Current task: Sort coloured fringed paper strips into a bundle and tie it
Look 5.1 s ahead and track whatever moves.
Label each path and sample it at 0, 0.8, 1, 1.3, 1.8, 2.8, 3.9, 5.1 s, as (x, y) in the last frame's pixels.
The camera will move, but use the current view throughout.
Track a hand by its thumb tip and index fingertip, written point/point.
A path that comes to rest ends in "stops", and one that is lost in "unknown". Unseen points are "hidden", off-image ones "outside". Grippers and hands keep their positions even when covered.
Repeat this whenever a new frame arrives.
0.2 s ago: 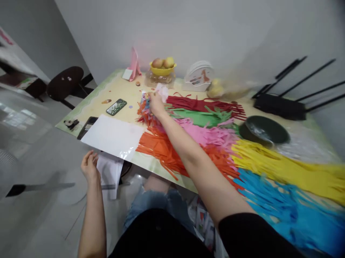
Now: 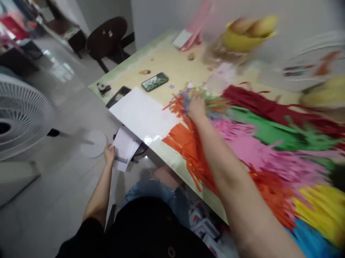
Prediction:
multicoloured fringed paper bundle: (194, 105) (199, 98) stops
white printed packaging envelope: (125, 147) (98, 162) (136, 173) (177, 185) (197, 195) (199, 192) (211, 181) (195, 194)
left hand: (114, 143)/(112, 142) (101, 140)/(99, 138) unknown
right hand: (187, 102)/(194, 91) (237, 123)/(258, 92) (176, 177)/(179, 155) (184, 190)/(179, 179) (203, 209)/(195, 202) (240, 213)/(213, 191) (233, 199)/(220, 194) (246, 209)/(253, 206)

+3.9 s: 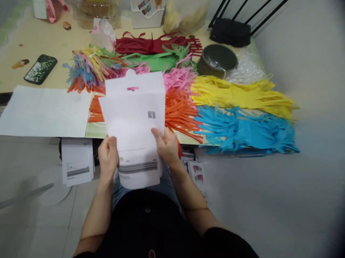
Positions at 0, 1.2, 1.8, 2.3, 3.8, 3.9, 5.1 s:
white printed packaging envelope: (136, 130) (133, 150) (132, 152) (134, 153) (136, 164) (137, 163) (149, 154)
left hand: (111, 135)/(111, 148) (110, 141)/(103, 131) (105, 141)/(100, 145) (110, 142)/(101, 140) (128, 143)/(127, 142) (129, 144)/(128, 143) (140, 193)/(155, 187)
right hand: (151, 130)/(149, 134) (154, 129)/(160, 124) (156, 130)/(158, 131) (156, 130)/(159, 124) (146, 146)/(139, 148) (146, 145)/(139, 147) (161, 130)/(156, 129)

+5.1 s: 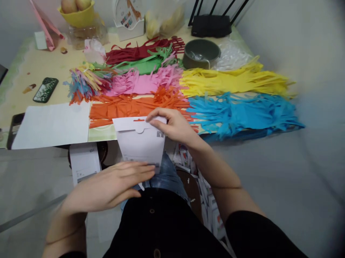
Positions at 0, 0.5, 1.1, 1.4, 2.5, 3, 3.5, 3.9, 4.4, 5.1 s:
white printed packaging envelope: (141, 145) (133, 154) (123, 156) (125, 154) (114, 150) (112, 149) (130, 137) (124, 164) (129, 159) (131, 160)
left hand: (135, 179)/(149, 173) (108, 128)/(111, 135) (98, 128)/(97, 143) (102, 129)/(107, 132) unknown
right hand: (150, 123)/(146, 124) (143, 130)/(142, 128) (136, 130)/(137, 128) (131, 132)/(127, 126) (135, 120)/(128, 101) (133, 124)/(127, 111) (141, 112)/(139, 111) (121, 141)/(128, 135) (127, 136)/(131, 133) (129, 139)/(135, 136)

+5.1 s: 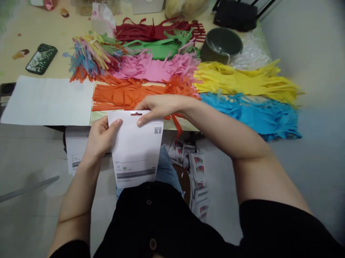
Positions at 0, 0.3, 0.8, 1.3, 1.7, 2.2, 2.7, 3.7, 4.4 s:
multicoloured fringed paper bundle: (94, 58) (94, 58) (94, 58) (94, 58) (94, 58) (94, 58) (94, 58) (94, 58) (86, 66)
white printed packaging envelope: (136, 148) (122, 152) (70, 162) (70, 151) (77, 147) (79, 148) (68, 147) (66, 154) (58, 107)
left hand: (122, 120)/(123, 119) (101, 130)/(105, 133) (47, 168)/(60, 159) (62, 142)/(71, 145) (75, 130)/(83, 127) (73, 129)/(81, 138) (24, 136)/(43, 143) outside/(7, 141) (75, 125)/(58, 112)
right hand: (137, 125)/(142, 123) (121, 128)/(134, 127) (85, 142)/(89, 148) (84, 115)/(78, 115) (85, 117)/(79, 120) (84, 116)/(79, 115) (55, 114)/(62, 95) (87, 146)/(83, 135) (76, 69)/(72, 51)

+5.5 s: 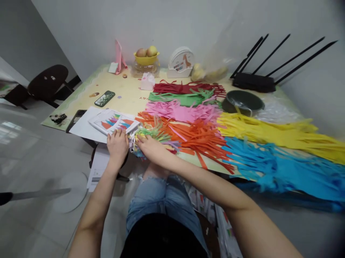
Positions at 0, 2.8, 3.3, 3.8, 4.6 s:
multicoloured fringed paper bundle: (151, 138) hidden (151, 104) hidden hidden
white printed packaging envelope: (114, 124) (123, 139) (154, 126) (159, 148) (175, 167)
left hand: (125, 136)/(125, 130) (101, 144)/(98, 139) (135, 154)/(131, 146) (157, 157)/(151, 153) (163, 173)/(157, 168)
right hand: (141, 143)/(137, 140) (140, 146)/(131, 146) (158, 147)/(161, 136) (168, 159)/(167, 151) (178, 135)/(174, 139)

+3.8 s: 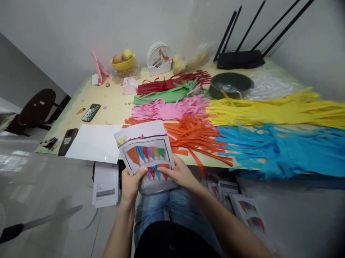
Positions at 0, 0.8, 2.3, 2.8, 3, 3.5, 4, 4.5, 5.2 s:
white printed packaging envelope: (148, 158) (164, 177) (164, 183) (162, 184) (162, 183) (159, 179) (160, 179) (162, 179) (163, 184)
left hand: (146, 169)/(141, 163) (155, 184)/(151, 178) (144, 165)/(137, 155) (145, 169)/(137, 157) (145, 171)/(139, 158) (137, 165)/(137, 159) (137, 160)/(136, 158) (140, 160)/(136, 152) (142, 164)/(148, 160)
right hand: (156, 169)/(157, 159) (156, 146)/(154, 150) (150, 157)/(144, 153) (148, 169)/(149, 170) (146, 169)/(151, 171) (178, 155)/(182, 148) (179, 157)/(179, 156) (178, 157)/(175, 149) (179, 163)/(169, 161)

